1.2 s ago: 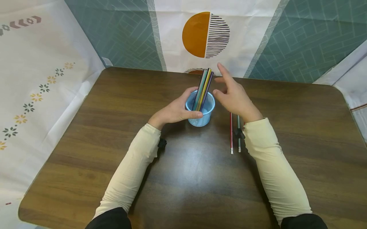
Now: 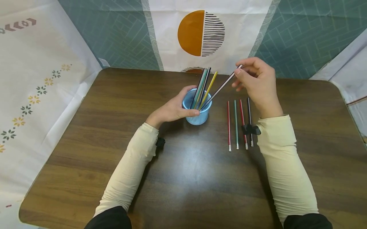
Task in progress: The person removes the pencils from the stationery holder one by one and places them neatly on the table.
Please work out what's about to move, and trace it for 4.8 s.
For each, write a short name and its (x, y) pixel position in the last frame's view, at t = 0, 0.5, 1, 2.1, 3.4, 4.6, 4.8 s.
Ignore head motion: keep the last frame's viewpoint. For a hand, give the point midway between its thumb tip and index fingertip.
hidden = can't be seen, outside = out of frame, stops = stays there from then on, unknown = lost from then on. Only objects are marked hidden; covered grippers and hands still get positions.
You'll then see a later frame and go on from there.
purple and silver striped pencil: (221, 88) (240, 79) (244, 81) (246, 91) (266, 94) (258, 121) (257, 123)
right hand: (234, 67) (261, 58) (263, 59) (258, 68) (276, 68) (255, 98) (255, 101)

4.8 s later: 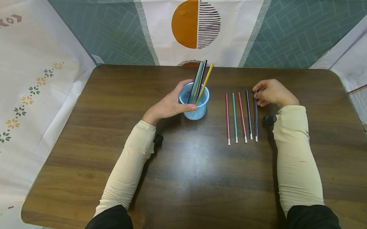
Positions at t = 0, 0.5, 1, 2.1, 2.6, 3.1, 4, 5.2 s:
yellow pencil: (205, 84) (205, 84) (205, 84) (205, 84) (205, 84) (209, 88) (222, 81) (260, 74)
right hand: (253, 94) (254, 94) (253, 94) (255, 89) (228, 68) (216, 73) (243, 58) (283, 45)

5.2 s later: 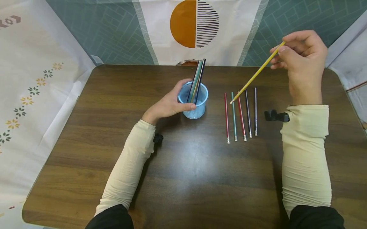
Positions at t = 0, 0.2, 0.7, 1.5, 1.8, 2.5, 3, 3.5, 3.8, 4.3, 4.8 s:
yellow pencil: (257, 73) (267, 73) (273, 78) (273, 88) (272, 89) (271, 93) (270, 100) (269, 104) (268, 106) (267, 108) (265, 110)
right hand: (281, 43) (286, 42) (284, 47) (279, 59) (277, 60) (275, 64) (270, 73) (268, 77) (267, 79) (266, 82) (264, 84)

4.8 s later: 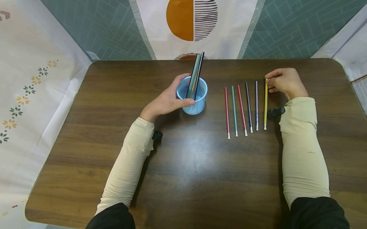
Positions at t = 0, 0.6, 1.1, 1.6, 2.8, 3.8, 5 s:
dark blue pencil: (200, 76) (200, 76) (200, 76) (200, 76) (200, 76) (215, 79) (222, 75)
right hand: (265, 78) (262, 82) (262, 83) (262, 82) (209, 64) (229, 56) (248, 53)

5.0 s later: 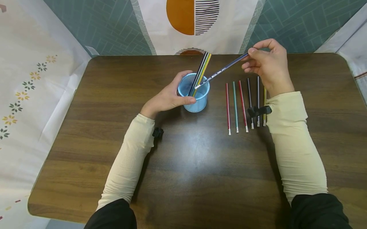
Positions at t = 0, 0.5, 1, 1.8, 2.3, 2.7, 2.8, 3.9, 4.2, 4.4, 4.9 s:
dark blue pencil: (223, 70) (244, 66) (272, 64) (291, 70) (289, 80) (285, 87) (283, 90) (274, 99) stops
right hand: (251, 47) (273, 40) (297, 33) (309, 39) (298, 50) (290, 59) (287, 62) (275, 74) (273, 75) stops

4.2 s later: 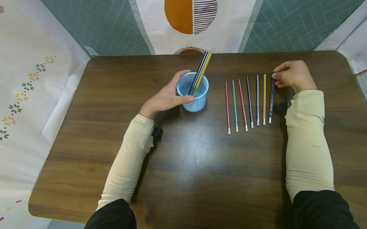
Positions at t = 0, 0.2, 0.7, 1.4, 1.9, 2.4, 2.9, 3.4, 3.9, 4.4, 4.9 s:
yellow pencil: (202, 75) (202, 75) (202, 75) (202, 75) (202, 75) (202, 75) (208, 84) (230, 67) (268, 62) (282, 62) (294, 69)
right hand: (273, 73) (272, 74) (271, 75) (272, 72) (260, 55) (213, 63) (219, 68) (257, 44) (296, 24) (306, 23) (302, 34)

